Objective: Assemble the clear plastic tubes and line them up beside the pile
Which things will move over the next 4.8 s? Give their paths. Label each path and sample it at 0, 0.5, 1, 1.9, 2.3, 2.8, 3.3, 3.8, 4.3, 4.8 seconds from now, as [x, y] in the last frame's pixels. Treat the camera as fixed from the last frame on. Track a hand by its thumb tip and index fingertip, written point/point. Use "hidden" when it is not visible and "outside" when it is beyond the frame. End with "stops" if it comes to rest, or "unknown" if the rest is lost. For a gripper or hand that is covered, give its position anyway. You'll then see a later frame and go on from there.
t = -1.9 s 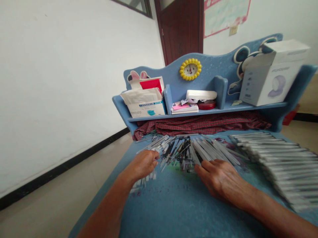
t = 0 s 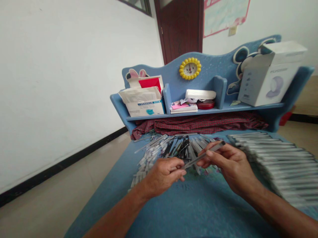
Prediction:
clear plastic pen tube: [203, 156] [198, 156] [198, 158] [197, 158] [193, 157] [206, 154] [258, 136] [251, 139] hidden hidden
short translucent pen cap: [181, 169] [178, 161] [181, 163] [181, 165] [182, 163] [196, 157] hidden hidden hidden hidden
left hand: [185, 172]/[186, 173] [181, 166]/[183, 163] [180, 167]/[181, 170] [182, 168]/[181, 173] [183, 167]/[181, 172] [184, 167]/[183, 169] [183, 166]/[181, 171] [164, 152]/[165, 156] [164, 156]/[164, 158] [158, 152]/[158, 154]
right hand: [207, 153]/[206, 152] [203, 155]/[202, 154] [203, 156]/[206, 160] [201, 153]/[204, 155] [199, 157]/[198, 154] [213, 154]/[213, 158] [269, 137]/[264, 139] [264, 142]/[260, 140] [202, 162]/[204, 166] [199, 165]/[199, 170]

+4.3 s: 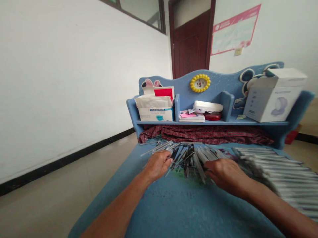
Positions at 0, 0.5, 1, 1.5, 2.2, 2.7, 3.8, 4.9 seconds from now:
clear plastic pen tube: hidden hidden [208, 168] [195, 174] [208, 161] [207, 160] [210, 158] [198, 167]
thin pen refill: hidden hidden [174, 160] [185, 160] [181, 157] [182, 158] [181, 156] [191, 162]
left hand: [171, 160]/[171, 162] [166, 156]/[166, 158] [171, 158]/[172, 159] [188, 156]/[186, 161] [173, 161]/[175, 162] [172, 160]/[173, 162] [170, 159]/[170, 162] [190, 159]/[187, 160]
right hand: [209, 170]/[210, 175] [205, 173]/[205, 179] [212, 169]/[213, 175] [199, 180]/[201, 185] [208, 163]/[212, 168] [216, 160]/[215, 165] [221, 159]/[219, 162] [202, 171]/[201, 175]

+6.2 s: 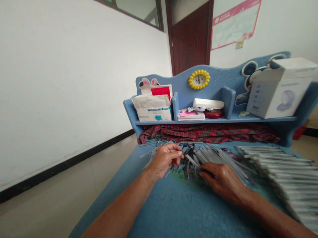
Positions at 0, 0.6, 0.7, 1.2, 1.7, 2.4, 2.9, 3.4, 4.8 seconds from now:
clear plastic pen tube: [198, 167] [199, 169] [199, 169] [199, 170] [199, 171] [198, 174] [199, 172] [199, 173] [198, 175]
left hand: [183, 153]/[182, 151] [185, 155]/[185, 154] [186, 155]/[185, 154] [186, 156]/[185, 155] [187, 156]/[185, 157] [186, 157]/[185, 158] [185, 154]/[185, 156] [185, 153]/[185, 158] [186, 159]/[186, 160]
right hand: [203, 173]/[202, 178] [202, 174]/[202, 180] [202, 175]/[202, 180] [202, 175]/[203, 182] [202, 176]/[205, 183] [201, 178]/[206, 187] [201, 177]/[205, 185] [201, 177]/[205, 186] [201, 179]/[206, 188]

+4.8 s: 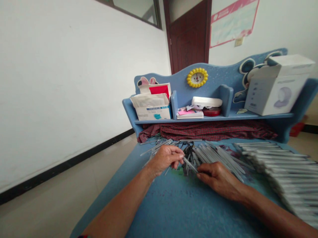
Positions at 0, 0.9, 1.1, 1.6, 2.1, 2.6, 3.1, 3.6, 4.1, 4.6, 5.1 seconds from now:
clear plastic pen tube: [197, 171] [199, 176] [199, 177] [199, 177] [202, 171] [201, 171] [201, 172] [201, 172] [201, 174] [200, 171] [212, 151]
left hand: [184, 156]/[185, 157] [184, 158]/[186, 156] [185, 159]/[187, 157] [184, 158]/[187, 157] [166, 154]/[168, 158] [165, 158]/[167, 160] [166, 157]/[169, 159] [167, 157]/[170, 158] [170, 156]/[169, 157] [169, 155]/[170, 154] [192, 164]/[192, 161]
right hand: [199, 175]/[205, 183] [197, 175]/[204, 187] [197, 176]/[201, 186] [196, 178]/[200, 181] [197, 169]/[203, 176] [197, 171]/[202, 177] [197, 172]/[202, 177] [197, 172]/[202, 178] [196, 174]/[201, 179] [196, 173]/[202, 178] [208, 154]/[209, 155]

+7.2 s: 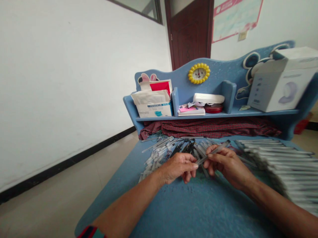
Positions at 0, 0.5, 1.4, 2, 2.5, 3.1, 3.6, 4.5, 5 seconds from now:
clear plastic pen tube: [213, 153] [213, 153] [209, 149] [206, 156] [256, 140] [263, 148] hidden hidden hidden
short translucent pen cap: [199, 163] [198, 160] [196, 155] [197, 157] hidden hidden hidden hidden hidden
left hand: [199, 166]/[197, 166] [197, 161]/[195, 166] [196, 157]/[192, 163] [198, 157]/[192, 164] [197, 158]/[191, 163] [195, 158]/[191, 163] [179, 149]/[177, 153] [179, 157]/[179, 159] [190, 156]/[187, 157]
right hand: [207, 155]/[208, 153] [207, 151]/[207, 155] [209, 146]/[207, 146] [209, 161]/[203, 160] [266, 141]/[262, 143] [288, 151]/[278, 148] [247, 158]/[242, 157] [203, 171]/[207, 175] [207, 169]/[200, 172]

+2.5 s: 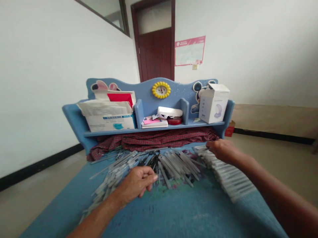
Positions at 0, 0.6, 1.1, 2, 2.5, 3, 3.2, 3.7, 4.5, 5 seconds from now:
clear plastic pen tube: [206, 149] [211, 154] hidden hidden hidden hidden hidden hidden hidden hidden
clear plastic pen tube: hidden hidden hidden [164, 183] [165, 188] [163, 193] [158, 194] [173, 160] [171, 166] [168, 170]
thin pen refill: hidden hidden hidden hidden hidden [145, 172] [136, 169] [134, 169] [146, 172] [144, 173]
left hand: [159, 176]/[154, 183] [158, 177]/[154, 183] [142, 169]/[140, 174] [143, 178]/[142, 181] [155, 174]/[152, 176] [142, 173]/[142, 178] [133, 171]/[132, 176] [126, 170]/[124, 175] [135, 173]/[132, 179] [133, 173]/[132, 180]
right hand: [211, 149]/[210, 150] [224, 154]/[219, 153] [201, 165]/[198, 165] [167, 188]/[171, 191] [170, 185]/[165, 190] [169, 188]/[164, 195] [165, 192]/[161, 198] [182, 160]/[179, 163] [180, 165]/[177, 167] [179, 172]/[175, 173]

